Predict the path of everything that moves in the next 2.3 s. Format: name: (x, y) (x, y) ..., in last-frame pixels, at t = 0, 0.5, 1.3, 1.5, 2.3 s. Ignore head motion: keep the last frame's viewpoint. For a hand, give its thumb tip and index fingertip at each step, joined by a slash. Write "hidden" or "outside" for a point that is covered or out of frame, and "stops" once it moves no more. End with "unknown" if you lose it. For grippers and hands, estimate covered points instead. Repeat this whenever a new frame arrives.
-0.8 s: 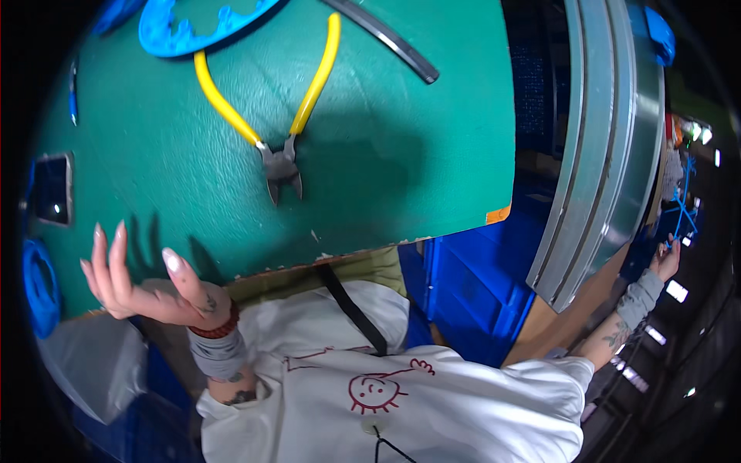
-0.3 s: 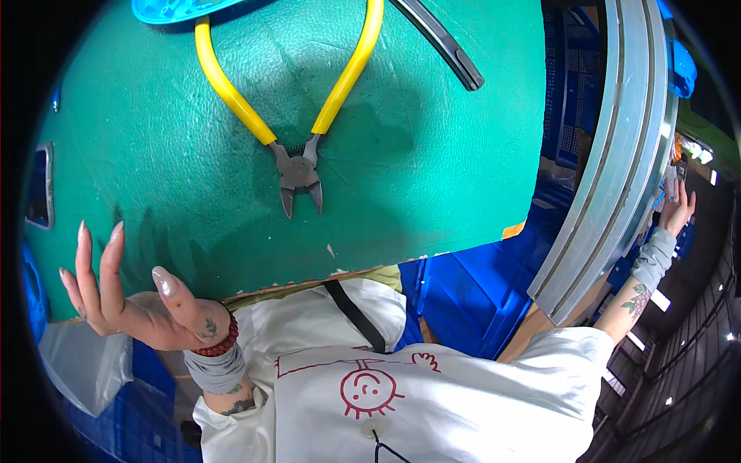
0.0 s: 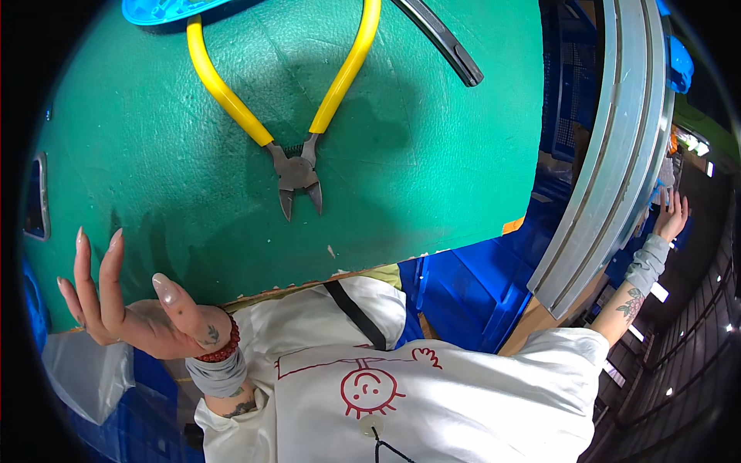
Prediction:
blue plastic sprue: (656, 192) (646, 186) (656, 177) (660, 191) hidden
left hand: (140, 272)/(110, 235) (139, 262)/(104, 228) (138, 274)/(106, 235) (144, 261)/(110, 220) (310, 295)/(218, 130)
right hand: (676, 199)/(684, 196) (655, 223)/(656, 222) (673, 203)/(673, 204) (667, 183)/(669, 183) unknown

